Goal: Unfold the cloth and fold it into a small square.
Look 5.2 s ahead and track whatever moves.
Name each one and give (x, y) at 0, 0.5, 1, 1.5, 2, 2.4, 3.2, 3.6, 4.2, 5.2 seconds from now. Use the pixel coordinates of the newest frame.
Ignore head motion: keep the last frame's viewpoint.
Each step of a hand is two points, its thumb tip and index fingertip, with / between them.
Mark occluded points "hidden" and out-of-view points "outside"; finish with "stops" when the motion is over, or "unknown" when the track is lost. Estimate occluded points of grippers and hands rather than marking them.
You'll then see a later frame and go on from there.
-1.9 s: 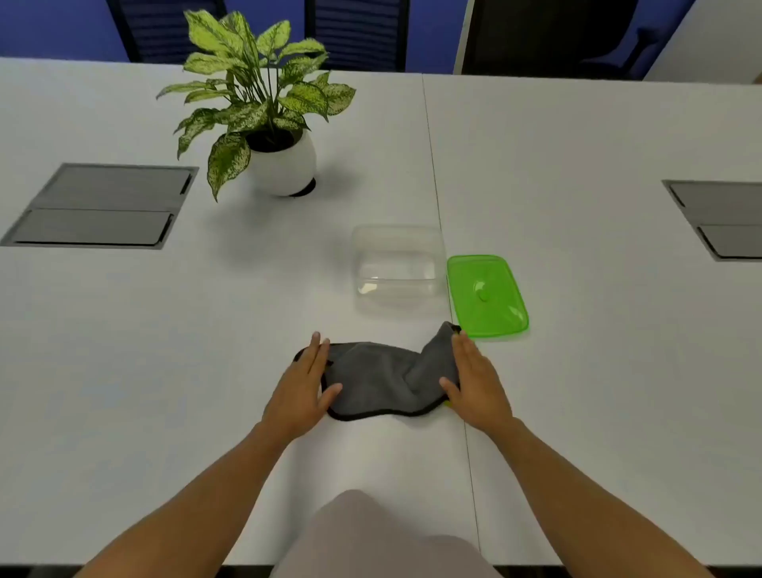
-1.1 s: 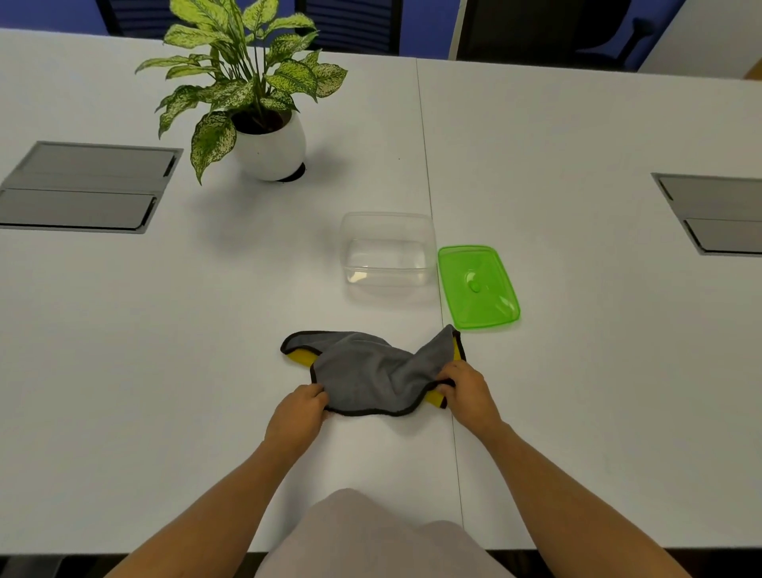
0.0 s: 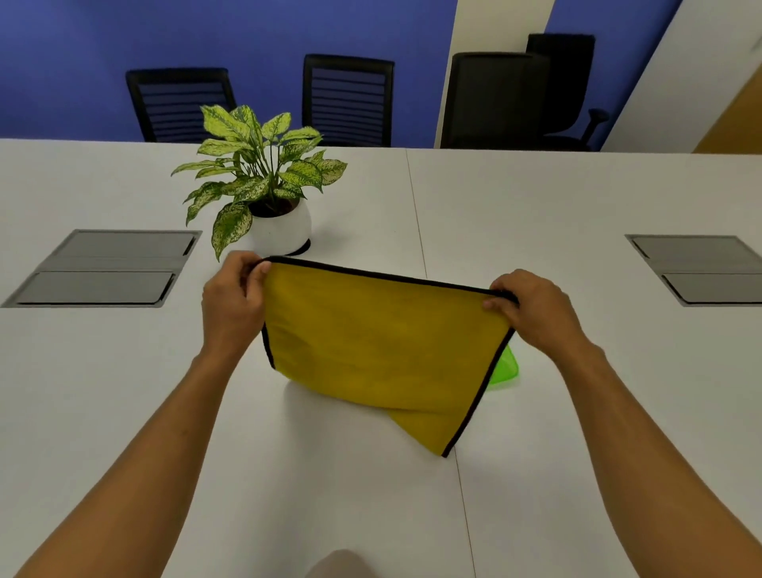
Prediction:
grey and yellow cloth: (381, 346) (380, 288) (376, 324) (388, 333) (376, 327) (379, 328) (402, 316) (376, 319) (381, 330) (379, 325)
left hand: (267, 262)/(263, 263) (229, 210)/(227, 215) (284, 222)/(282, 234) (369, 241)/(386, 233) (383, 244)/(385, 222) (386, 244)/(385, 228) (336, 273)/(326, 270) (338, 260)/(331, 257) (343, 262)/(333, 256) (333, 258)/(328, 238)
right hand: (485, 298)/(491, 295) (540, 242)/(546, 237) (466, 230)/(472, 236) (387, 238)/(387, 228) (395, 238)/(385, 224) (390, 241)/(383, 222) (450, 233)/(444, 206) (457, 263)/(445, 252) (462, 265)/(450, 262) (459, 259)/(454, 248)

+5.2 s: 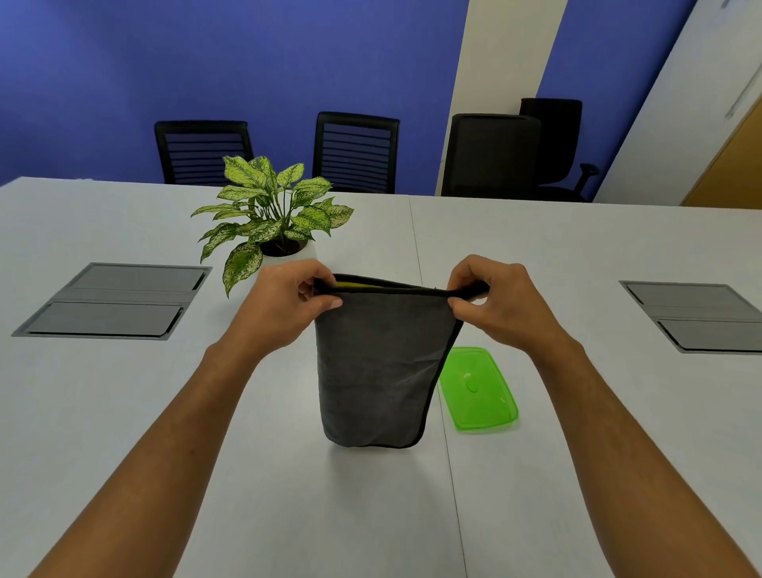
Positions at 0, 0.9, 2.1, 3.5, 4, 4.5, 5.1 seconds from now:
grey and yellow cloth: (381, 362) (385, 341) (384, 467) (378, 459) (377, 463) (379, 438) (384, 407)
left hand: (340, 299)/(336, 280) (332, 295)/(332, 286) (335, 432)/(332, 432) (335, 443)/(318, 435) (348, 513)/(337, 487) (332, 445)/(331, 442) (336, 389)/(340, 373)
right hand: (456, 302)/(452, 292) (469, 298)/(463, 288) (430, 439)/(435, 428) (421, 459)/(433, 449) (409, 529)/(421, 476) (423, 468)/(428, 424) (434, 400)/(437, 375)

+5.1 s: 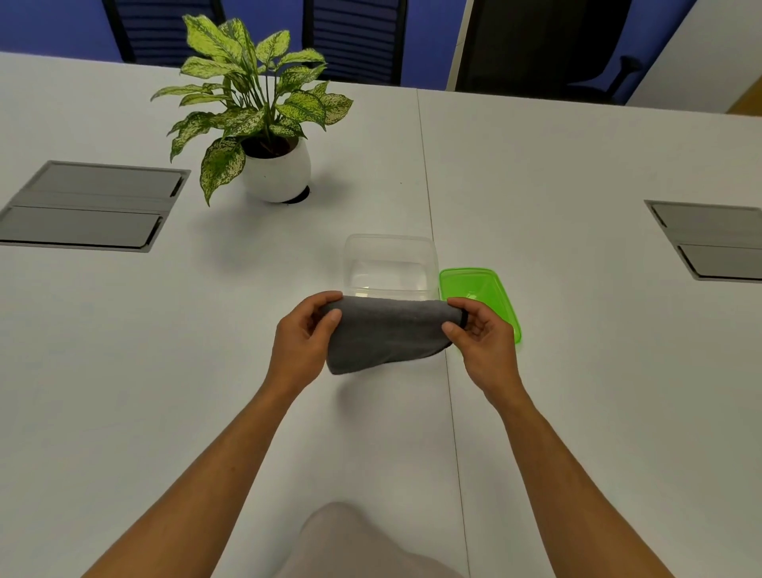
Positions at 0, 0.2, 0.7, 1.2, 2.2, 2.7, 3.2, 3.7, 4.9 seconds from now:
grey and yellow cloth: (388, 331) (387, 332) (390, 328) (385, 354) (384, 369) (375, 384) (377, 383) (377, 383) (374, 389)
left hand: (335, 311)/(340, 294) (339, 318)/(335, 294) (339, 302)/(339, 294) (333, 274)/(324, 268) (354, 368)/(334, 343) (340, 397)/(332, 405) (333, 404)/(330, 401) (332, 406)/(330, 383) (347, 381)/(339, 375)
right hand: (443, 325)/(449, 299) (443, 325)/(446, 305) (448, 309)/(452, 303) (420, 348)/(412, 334) (422, 384)/(440, 353) (392, 450)/(404, 400) (400, 445)/(389, 415) (406, 437)/(393, 417) (407, 379)/(414, 375)

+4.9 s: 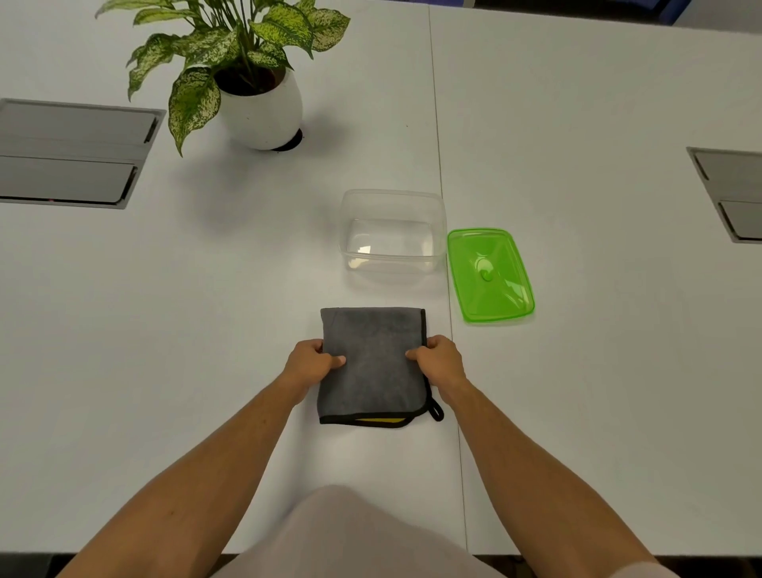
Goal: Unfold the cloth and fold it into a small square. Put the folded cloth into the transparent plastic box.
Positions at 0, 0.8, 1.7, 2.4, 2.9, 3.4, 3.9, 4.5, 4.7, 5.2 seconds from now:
grey and yellow cloth: (374, 364) (379, 333) (379, 352) (378, 357) (384, 358) (398, 248) (398, 214) (392, 235) stops
left hand: (344, 355)/(336, 348) (331, 329)/(336, 321) (335, 345)/(330, 353) (337, 361)/(326, 363) (341, 362)/(330, 341) (350, 236)/(345, 237) (356, 202)/(361, 179) (356, 228)/(355, 214) (358, 229)/(360, 206) (359, 232)/(365, 222)
right hand: (409, 354)/(417, 348) (417, 332)/(419, 331) (419, 356)/(421, 366) (418, 365)/(434, 355) (425, 370)/(425, 345) (441, 243)/(447, 235) (437, 212)/(433, 198) (427, 227)/(421, 218) (426, 243)/(415, 224) (423, 226)/(415, 217)

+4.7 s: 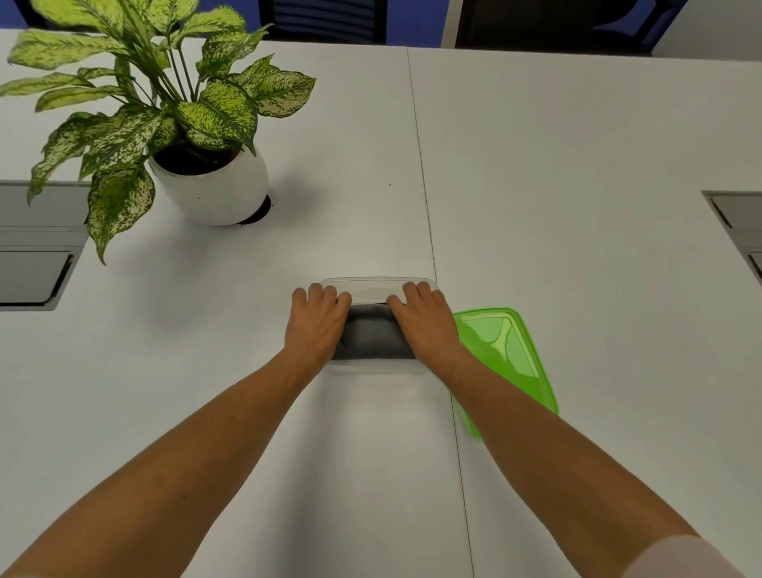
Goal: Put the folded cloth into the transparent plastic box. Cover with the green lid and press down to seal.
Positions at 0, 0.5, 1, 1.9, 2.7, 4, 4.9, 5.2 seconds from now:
green plastic lid: (501, 364) (501, 364) (496, 366) (485, 284) (378, 316) stops
left hand: (336, 327)/(337, 298) (337, 332)/(345, 316) (313, 323)/(311, 307) (312, 324)/(309, 307) (312, 326)/(319, 307) (324, 333)/(316, 333) (323, 332)/(314, 317) (324, 333)/(315, 317)
right hand: (420, 339)/(405, 316) (414, 321)/(404, 307) (482, 369)/(537, 359) (517, 324)/(516, 309) (370, 369)/(365, 322) (402, 368)/(369, 332) (445, 327)/(445, 337) (449, 330)/(441, 337)

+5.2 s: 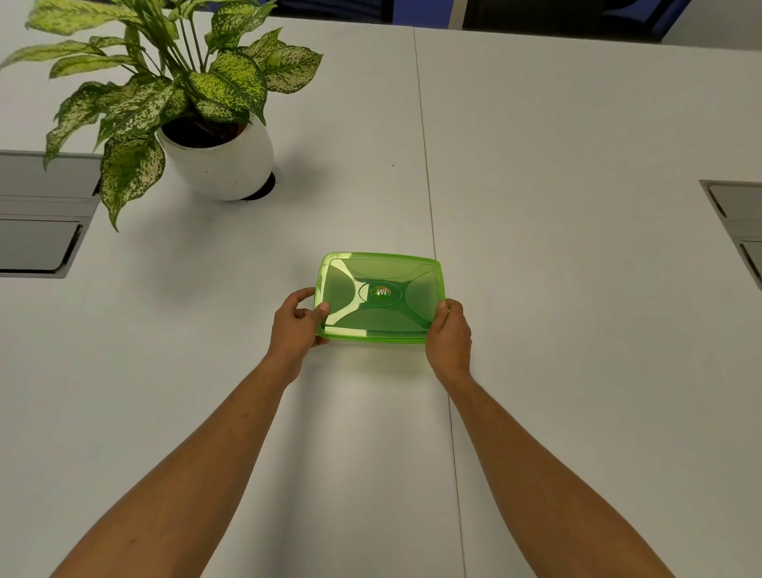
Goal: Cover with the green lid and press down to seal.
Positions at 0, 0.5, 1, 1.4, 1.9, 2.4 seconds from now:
left hand: (326, 304)/(318, 289) (326, 305)/(318, 290) (325, 305)/(318, 291) (328, 294)/(316, 257) (357, 285)/(334, 256) (354, 280)/(334, 250)
right hand: (446, 304)/(438, 311) (447, 301)/(435, 330) (443, 308)/(436, 332) (441, 299)/(451, 273) (400, 282)/(429, 254) (409, 277)/(430, 253)

